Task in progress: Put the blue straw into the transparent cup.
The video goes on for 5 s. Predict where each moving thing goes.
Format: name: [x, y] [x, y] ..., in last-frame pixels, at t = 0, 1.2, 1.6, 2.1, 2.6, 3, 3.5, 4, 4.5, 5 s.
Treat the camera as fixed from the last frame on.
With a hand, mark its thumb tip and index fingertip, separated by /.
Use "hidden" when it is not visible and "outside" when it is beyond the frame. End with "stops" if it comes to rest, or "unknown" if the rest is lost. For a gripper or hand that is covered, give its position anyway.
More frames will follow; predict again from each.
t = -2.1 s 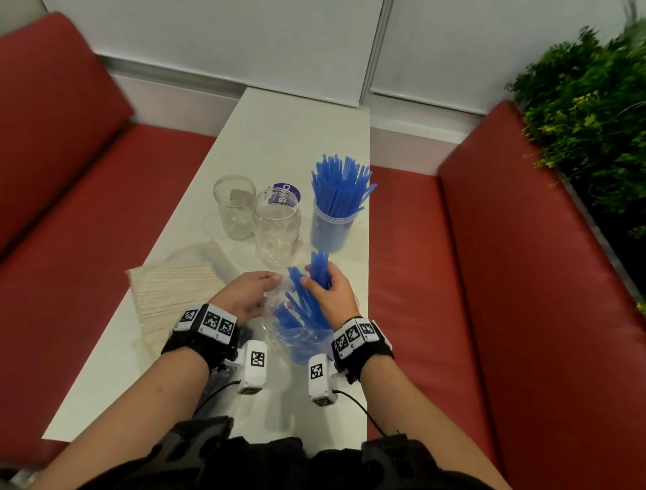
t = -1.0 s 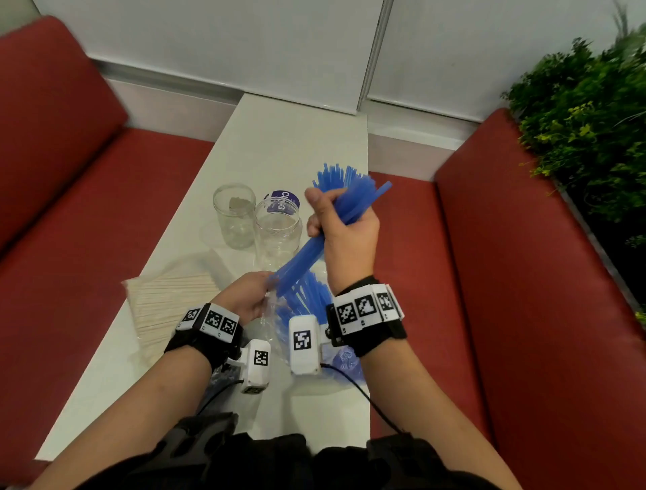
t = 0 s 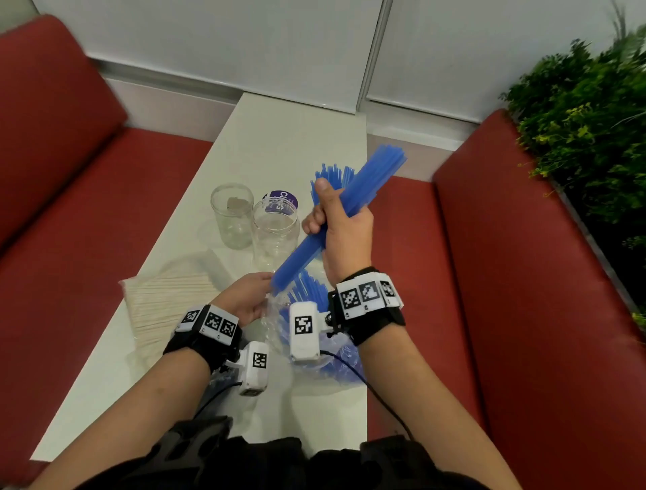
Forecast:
clear plastic bag: [315, 331] [312, 324] stops
bunch of blue straws: [337, 219] [316, 214] [374, 176] [362, 178] [358, 185] [354, 194] [351, 200] hidden hidden hidden
single blue straw: hidden hidden hidden hidden hidden hidden hidden [362, 202] [380, 187] [374, 188]
left hand: [282, 287]/[288, 286] [281, 281]/[284, 282] [277, 278]/[282, 281] [274, 277]/[280, 280] [273, 274]/[281, 278] [275, 273]/[283, 278] [278, 274]/[285, 278] stops
right hand: [315, 185]/[327, 209] [289, 200]/[291, 219] [353, 170]/[356, 184] [346, 171]/[353, 173] [345, 177]/[356, 175] [341, 195]/[348, 196] [331, 214]/[341, 208] [350, 200]/[347, 204] [361, 184]/[359, 196] [369, 171]/[391, 160]

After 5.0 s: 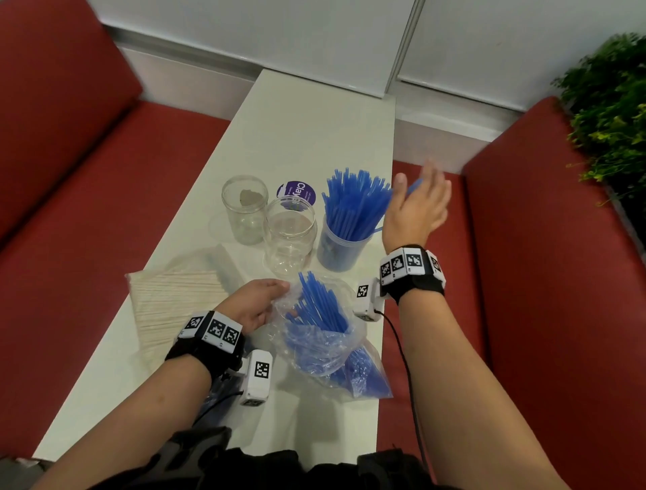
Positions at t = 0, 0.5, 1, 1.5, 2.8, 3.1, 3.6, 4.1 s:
clear plastic bag: [326, 338] [327, 337] [327, 337] [325, 337] [317, 342] [311, 347] [316, 354] [309, 334]
bunch of blue straws: hidden hidden hidden hidden hidden [322, 311] [319, 322] [341, 305]
left hand: [289, 288]/[296, 291] [289, 286]/[298, 289] [289, 287]/[297, 291] [286, 287]/[296, 291] [289, 288]/[297, 290] [291, 288]/[301, 294] [303, 300]/[308, 306] [284, 282]/[290, 282]
right hand: [402, 176]/[428, 164] [369, 157]/[394, 127] [325, 196]/[348, 162] [351, 170]/[355, 159] [337, 311]/[335, 304] [325, 326]/[333, 312] [317, 341]/[318, 321] [326, 311]/[320, 306]

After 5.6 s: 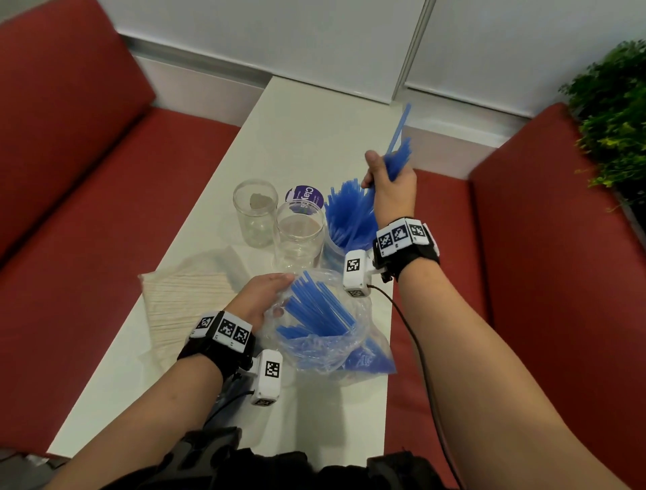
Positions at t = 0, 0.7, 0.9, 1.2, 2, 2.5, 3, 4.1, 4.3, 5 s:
bunch of blue straws: [382, 184] [371, 193] hidden hidden hidden hidden hidden hidden hidden hidden
bunch of blue straws: hidden hidden hidden hidden [329, 298] [338, 306] [351, 285] [426, 133] [401, 159] [364, 184]
left hand: [294, 276]/[299, 278] [294, 276]/[300, 279] [295, 276]/[301, 281] [296, 276]/[304, 280] [301, 274]/[312, 283] [285, 277]/[301, 291] [286, 278]/[300, 289] [288, 276]/[299, 287] [285, 275]/[300, 287] [292, 269]/[306, 283]
right hand: [371, 151]/[368, 172] [364, 169]/[375, 154] [361, 153]/[357, 136] [335, 186]/[353, 169] [334, 314]/[333, 285] [335, 312]/[336, 311] [342, 283]/[343, 273] [409, 102]/[419, 117] [386, 128]/[393, 143] [366, 140]/[373, 123]

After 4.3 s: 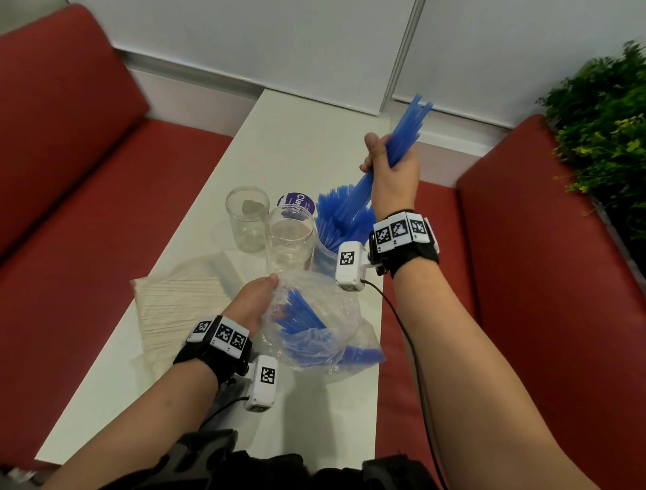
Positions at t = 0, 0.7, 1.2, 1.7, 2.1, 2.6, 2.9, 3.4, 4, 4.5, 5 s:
bunch of blue straws: [384, 164] [351, 188] hidden hidden hidden hidden hidden hidden hidden hidden hidden
bunch of blue straws: hidden hidden hidden hidden [306, 319] [319, 305] [329, 298] [345, 296] [439, 126] [362, 202] hidden
left hand: [277, 277]/[291, 289] [283, 271]/[297, 285] [281, 273]/[292, 285] [281, 273]/[294, 286] [285, 267]/[296, 273] [299, 280]/[305, 289] [286, 272]/[296, 282] stops
right hand: [368, 135]/[376, 148] [352, 146]/[357, 130] [350, 168]/[351, 152] [371, 192]/[370, 178] [309, 345]/[306, 312] [303, 318]/[305, 312] [313, 305]/[312, 301] [322, 297]/[317, 293] [456, 57]/[443, 93] [346, 183]/[354, 183] [318, 214]/[335, 192]

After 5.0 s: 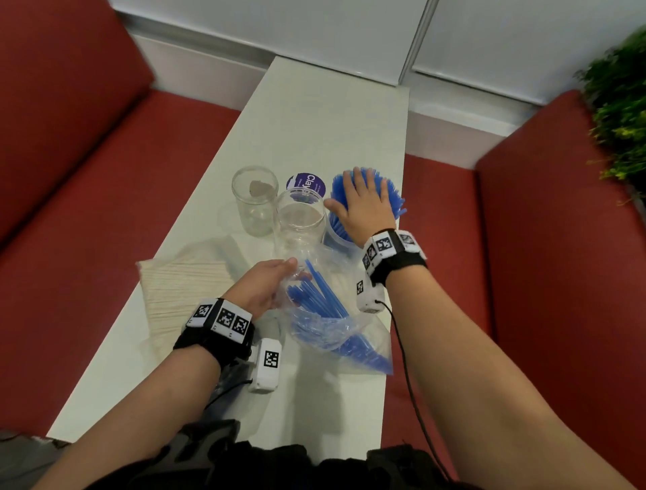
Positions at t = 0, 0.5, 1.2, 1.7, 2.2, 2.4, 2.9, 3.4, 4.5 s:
clear plastic bag: [331, 315] [332, 316] [322, 310] [318, 326] [332, 322] [331, 321] [328, 314] [333, 315] [321, 308]
bunch of blue straws: hidden hidden [315, 307] [334, 300] [496, 77] [459, 102] [395, 171] hidden hidden
right hand: [330, 199]/[349, 175] [369, 183]/[395, 168] [320, 323]/[314, 321] [306, 298]/[321, 309] [481, 24]/[480, 57] [450, 63]/[454, 87] [374, 144]/[377, 164] [365, 126]/[375, 109] [339, 292]/[343, 285]

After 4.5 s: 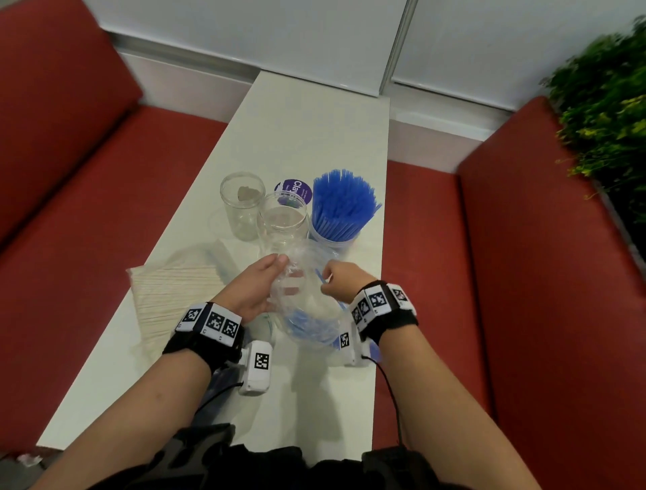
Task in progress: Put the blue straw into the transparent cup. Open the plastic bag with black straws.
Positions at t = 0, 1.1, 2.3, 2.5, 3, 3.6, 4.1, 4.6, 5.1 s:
clear plastic bag: [309, 303] [302, 310] [316, 319] [317, 321] [321, 324] [319, 324] [316, 321] [317, 315] [316, 325]
bunch of blue straws: [318, 329] [312, 324] [375, 175] [362, 193] hidden hidden hidden hidden hidden
left hand: [287, 255]/[297, 265] [256, 265]/[266, 274] [270, 262]/[277, 276] [272, 263]/[277, 277] [278, 266]/[283, 281] [278, 264]/[283, 279] [275, 259]/[290, 276] [269, 274]/[292, 281] [243, 295]/[244, 285]
right hand: [326, 287]/[329, 281] [315, 327]/[315, 332] [366, 135]/[365, 162] [352, 162]/[357, 180] [350, 138]/[349, 127] [327, 180]/[354, 158] [366, 253]/[371, 278] [364, 327]/[362, 324] [383, 315]/[382, 314]

